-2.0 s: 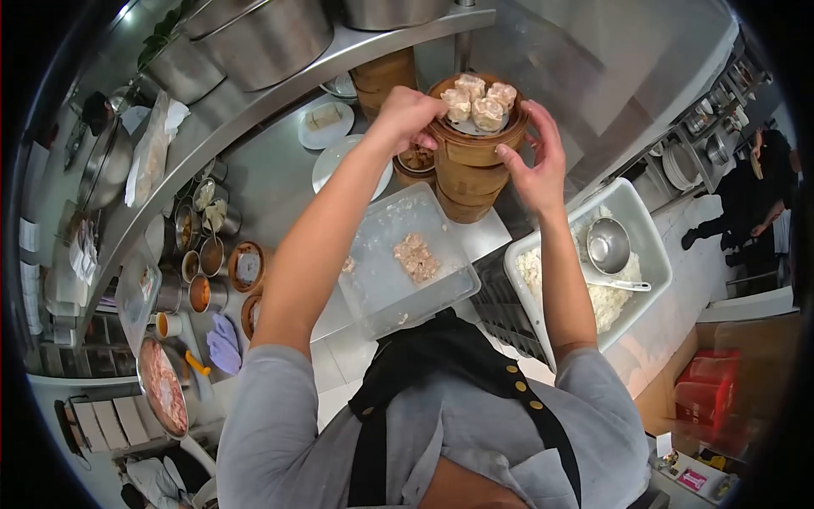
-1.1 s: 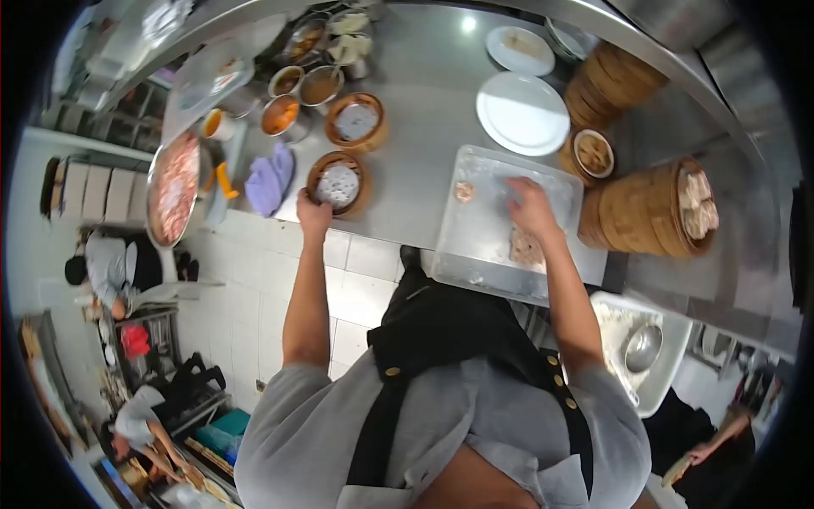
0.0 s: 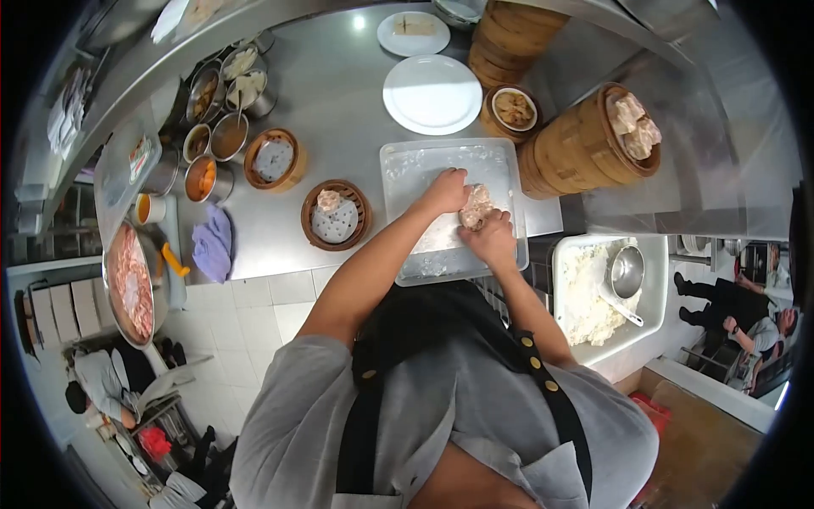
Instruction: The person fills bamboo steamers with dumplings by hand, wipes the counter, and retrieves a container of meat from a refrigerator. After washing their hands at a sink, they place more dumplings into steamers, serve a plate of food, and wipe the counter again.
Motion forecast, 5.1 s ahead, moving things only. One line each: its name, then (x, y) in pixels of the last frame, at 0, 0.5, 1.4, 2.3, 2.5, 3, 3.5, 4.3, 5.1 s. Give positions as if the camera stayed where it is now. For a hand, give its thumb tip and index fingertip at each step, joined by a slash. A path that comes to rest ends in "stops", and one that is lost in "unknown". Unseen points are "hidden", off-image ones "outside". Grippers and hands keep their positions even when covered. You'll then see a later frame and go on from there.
pork dumpling: hidden hidden (442, 216) (313, 226) (318, 217) stops
pork dumpling: hidden hidden (461, 213) (349, 214) (342, 210) stops
pork dumpling: hidden hidden hidden hidden hidden hidden hidden (445, 225) (337, 226)
left hand: (469, 182)/(462, 169) (447, 182)/(435, 191) (447, 224)/(444, 197) (315, 230)/(300, 224) (321, 223)/(303, 215) (419, 200)/(402, 192) (454, 190)/(449, 193) (424, 207)/(432, 203) (362, 259)/(352, 248)
right hand: (466, 228)/(492, 215) (434, 235)/(439, 201) (459, 223)/(452, 200) (347, 223)/(343, 203) (336, 224)/(340, 204) (422, 210)/(432, 179) (465, 189)/(457, 191) (448, 234)/(448, 209) (345, 231)/(332, 216)

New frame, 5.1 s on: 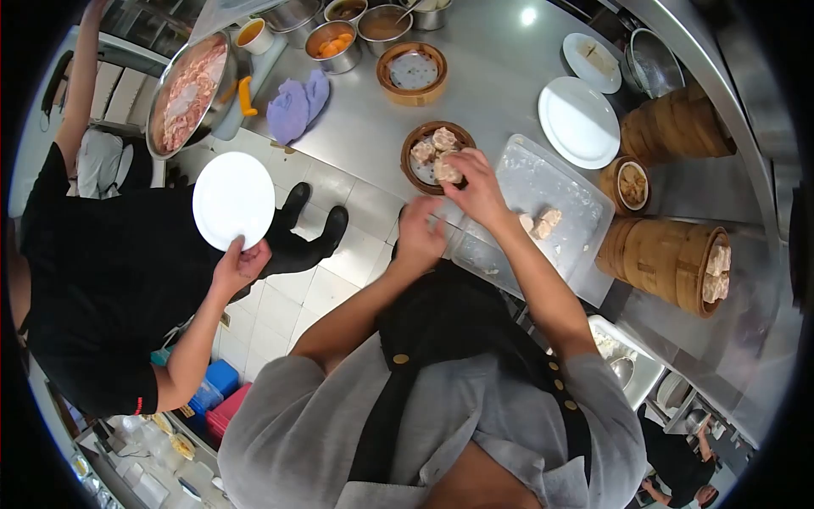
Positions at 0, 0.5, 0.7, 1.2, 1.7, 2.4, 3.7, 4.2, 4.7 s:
bamboo steamer basket: (438, 157) (439, 157) (440, 156) (440, 158) (705, 306) (737, 278) stops
bamboo steamer basket: (412, 74) (412, 74) (412, 74) (412, 74) (416, 75) (424, 131) stops
pork dumpling: (444, 139) (444, 139) (444, 139) (447, 138) (732, 297) hidden hidden hidden hidden
pork dumpling: (424, 150) (424, 150) (424, 150) (425, 146) (716, 274) hidden hidden hidden hidden
pork dumpling: (451, 160) (451, 160) (451, 160) (452, 157) (708, 326) hidden hidden hidden hidden
pork dumpling: (446, 169) (433, 165) (433, 165) (432, 165) (696, 305) hidden hidden hidden hidden
pork dumpling: (525, 223) (525, 223) (525, 223) (525, 223) (525, 223) (525, 223) (412, 184) (404, 114) (409, 117)
pair of pork dumplings: (548, 223) (548, 223) (548, 223) (548, 223) (548, 223) (548, 223) (441, 176) (423, 112) (428, 122)
left hand: (443, 213)/(443, 197) (432, 174)/(423, 151) (428, 174)/(421, 153) (406, 151)/(403, 133) (404, 81)/(386, 76) (434, 161)/(426, 140) (410, 179)/(416, 165) (404, 123)/(406, 101) (415, 123)/(412, 103)
right hand: (449, 178)/(449, 157) (461, 167)/(467, 148) (459, 167)/(464, 146) (475, 154)/(476, 142) (726, 343)/(735, 325) (712, 314)/(709, 310) (444, 163)/(433, 161) (421, 119)/(422, 92) (530, 255)/(543, 243)

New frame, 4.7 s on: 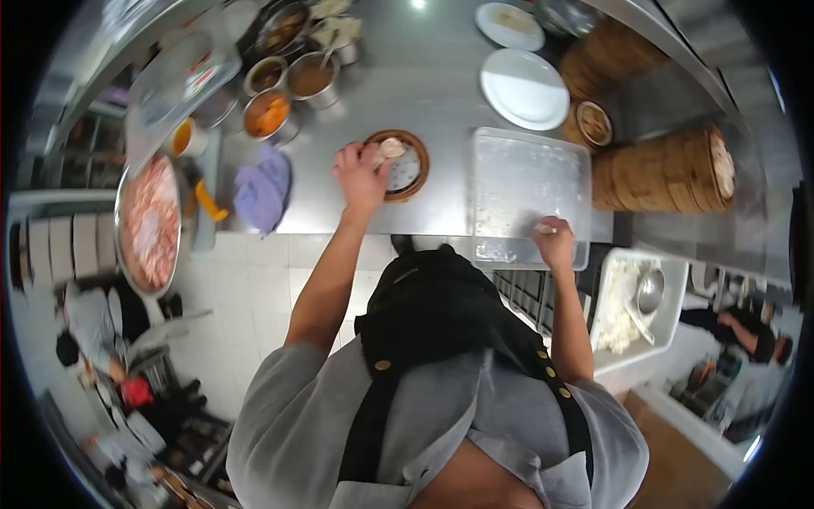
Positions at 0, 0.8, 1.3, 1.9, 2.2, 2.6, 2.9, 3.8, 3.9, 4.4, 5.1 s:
clear plastic container: (530, 197) (521, 204) (530, 219) (547, 317) (538, 330) (583, 426) (584, 463) (622, 469) (621, 473) outside outside
clear plastic lid with label: (181, 89) (181, 89) (181, 89) (176, 83) (205, 90) (559, 262) (601, 380) (621, 464) (621, 468) outside outside
purple cloth: (262, 190) (262, 183) (278, 179) (280, 186) (280, 186) hidden hidden hidden hidden hidden hidden
plastic strip curtain: hidden hidden hidden hidden hidden hidden outside outside outside (692, 484) hidden
left hand: (387, 161)/(376, 144) (280, 203)/(272, 185) (308, 207)/(306, 183) (151, 139)/(158, 140) (158, 168)/(167, 155) (528, 269)/(545, 254) (645, 392)/(650, 379) (642, 497)/(639, 504) (638, 505)/outside (674, 499)/(679, 499) (600, 492)/(599, 491)
right hand: (537, 229)/(543, 214) (410, 182)/(421, 165) (536, 280)/(539, 276) (566, 377)/(571, 364) (556, 388)/(566, 372) (594, 433)/(602, 421) (581, 475)/(586, 464) (617, 475)/(612, 480) (616, 479)/(612, 484) outside outside

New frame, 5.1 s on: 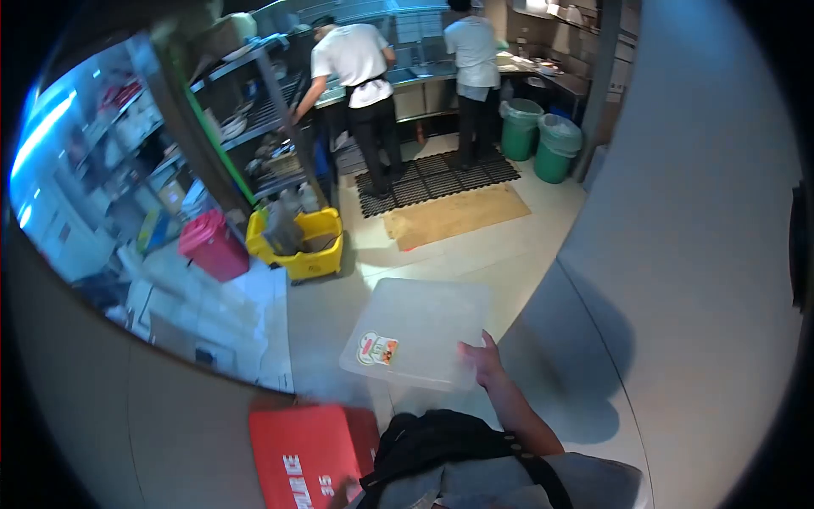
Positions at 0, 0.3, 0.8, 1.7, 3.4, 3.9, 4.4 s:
clear plastic container: (417, 333) (434, 207) (520, 158) (563, 72) hidden hidden hidden
clear plastic lid with label: (415, 333) (432, 199) (519, 151) (560, 66) hidden hidden hidden
left hand: (354, 458)/(352, 454) (348, 365)/(346, 368) (411, 117)/(411, 117) (459, 114)/(458, 116) (446, 149)/(437, 157) (515, 208)/(521, 212) (480, 303)/(487, 310)
right hand: (458, 344)/(473, 330) (462, 214)/(478, 219) (535, 168)/(544, 172) (569, 70)/(576, 77) (440, 110)/(435, 112) (362, 202)/(356, 211) (361, 338)/(353, 351)

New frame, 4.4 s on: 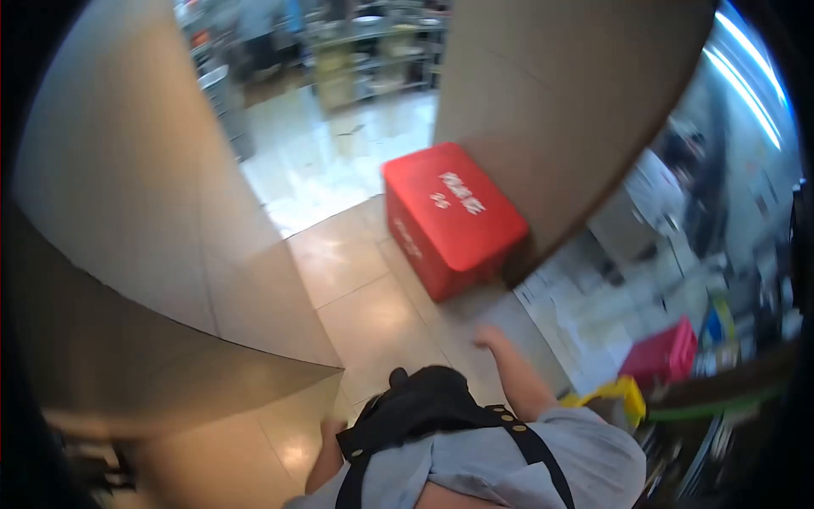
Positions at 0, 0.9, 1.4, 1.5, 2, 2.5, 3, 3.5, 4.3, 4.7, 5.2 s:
plastic strip curtain: hidden (307, 72) (388, 24) (393, 22) hidden hidden hidden hidden hidden hidden hidden
left hand: (343, 406)/(334, 401) (297, 79)/(295, 74) (313, 37)/(306, 36) (342, 40)/(336, 38) (368, 77)/(369, 77) (471, 52)/(472, 53) (526, 79)/(528, 81) (581, 150)/(579, 158) (586, 167)/(582, 172) (581, 175)/(579, 178) (556, 115)/(555, 117)
right hand: (465, 333)/(468, 318) (307, 51)/(308, 45) (409, 0)/outside outside (452, 8)/(454, 6) (544, 85)/(543, 83) (579, 155)/(579, 158) (585, 174)/(585, 175) (582, 172)/(584, 174) (594, 141)/(590, 148) (555, 121)/(553, 129)

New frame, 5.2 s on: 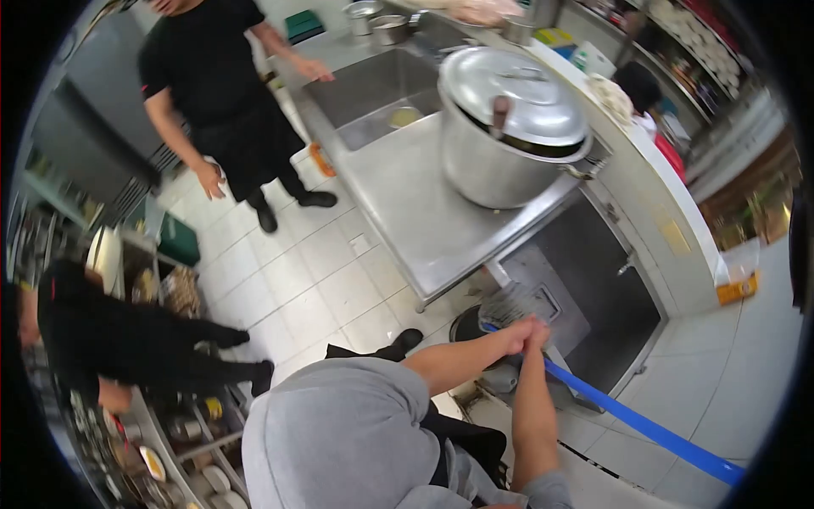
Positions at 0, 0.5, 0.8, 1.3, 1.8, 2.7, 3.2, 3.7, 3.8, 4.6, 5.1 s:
grey refrigerator door: hidden hidden hidden hidden hidden (139, 68) (139, 68) (107, 89) (94, 118) (81, 141) (97, 189)
left hand: (539, 312)/(543, 316) (306, 252)/(326, 256) (250, 209)/(264, 222) (255, 160)/(250, 157) (248, 69)/(249, 70) (192, 66)/(190, 69) (130, 63)/(127, 67) (111, 98)/(109, 99) (112, 123)/(113, 122) (136, 179)/(140, 180) (135, 187)/(141, 189)
right hand: (532, 310)/(534, 312) (303, 258)/(306, 265) (243, 207)/(241, 226) (253, 158)/(261, 158) (249, 58)/(249, 59) (224, 44)/(225, 42) (217, 73)/(215, 71) (188, 85)/(191, 86) (174, 93)/(174, 93) (109, 62)/(109, 60) (110, 64)/(108, 62)

